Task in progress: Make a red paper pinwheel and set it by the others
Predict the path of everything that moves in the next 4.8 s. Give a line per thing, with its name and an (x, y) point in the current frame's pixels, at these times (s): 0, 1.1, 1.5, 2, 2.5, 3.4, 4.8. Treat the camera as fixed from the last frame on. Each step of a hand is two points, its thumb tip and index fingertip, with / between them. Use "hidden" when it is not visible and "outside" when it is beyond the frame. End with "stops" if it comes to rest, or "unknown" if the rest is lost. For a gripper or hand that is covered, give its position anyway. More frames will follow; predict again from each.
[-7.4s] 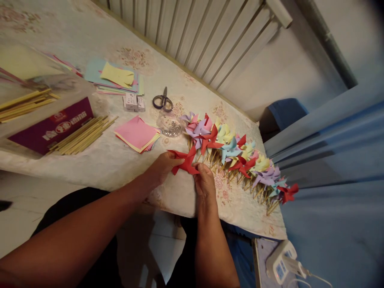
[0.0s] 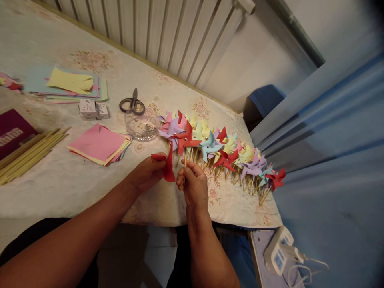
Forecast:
thin wooden stick: (185, 166) (185, 167) (184, 167) (184, 175) (185, 168) stops
right hand: (184, 167)/(183, 162) (184, 166)/(183, 162) (183, 167)/(182, 162) (185, 168)/(184, 165) (185, 166)/(186, 171) stops

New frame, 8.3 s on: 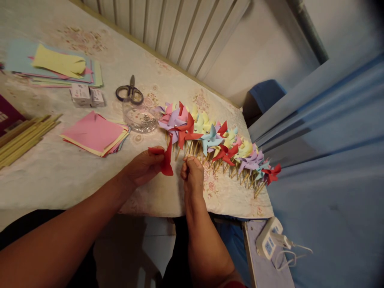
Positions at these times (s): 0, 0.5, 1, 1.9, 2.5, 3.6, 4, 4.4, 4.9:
red paper pinwheel: (166, 157) (167, 157) (168, 158) (165, 158) (160, 158) stops
thin wooden stick: (185, 161) (186, 160) (183, 165) (172, 176) (169, 170) (165, 167) stops
left hand: (167, 158)/(163, 157) (168, 158)/(165, 158) (169, 160)/(167, 158) (170, 159)/(162, 159) (169, 160)/(157, 159) stops
right hand: (188, 158)/(185, 161) (185, 159)/(184, 155) (182, 164)/(182, 159) (169, 163)/(170, 161) (166, 164)/(168, 163) (164, 165)/(165, 164) stops

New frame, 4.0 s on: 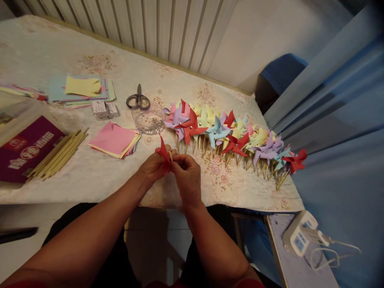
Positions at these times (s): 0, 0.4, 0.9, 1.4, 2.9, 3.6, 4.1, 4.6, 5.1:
red paper pinwheel: (164, 154) (164, 155) (164, 155) (166, 155) (172, 157) (171, 151) (174, 146) stops
left hand: (173, 157)/(164, 156) (173, 156)/(162, 156) (173, 157)/(164, 156) (173, 155)/(167, 152) (174, 156)/(171, 156) (170, 149)/(170, 146) (162, 140)/(168, 145) (165, 146)/(166, 149) (166, 147)/(168, 149)
right hand: (170, 160)/(171, 159) (169, 160)/(171, 160) (170, 160)/(172, 161) (170, 160)/(172, 161) (172, 162)/(174, 163) (172, 164)/(174, 167) (175, 162)/(176, 165) stops

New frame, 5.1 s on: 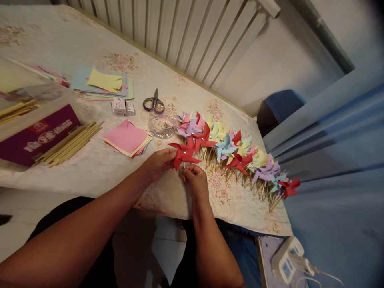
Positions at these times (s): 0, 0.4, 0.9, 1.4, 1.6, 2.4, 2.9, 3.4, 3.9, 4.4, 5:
red paper pinwheel: (184, 154) (184, 153) (186, 152) (185, 152) (184, 151) (183, 152) (183, 152) (181, 151) (179, 148) (177, 146) (180, 148)
left hand: (179, 153)/(179, 156) (179, 154)/(180, 157) (183, 159)/(182, 159) (184, 168)/(183, 164) (184, 169)/(184, 165) (184, 168)/(183, 164) (184, 169)/(184, 165) (184, 167)/(179, 167) (181, 164)/(177, 165) stops

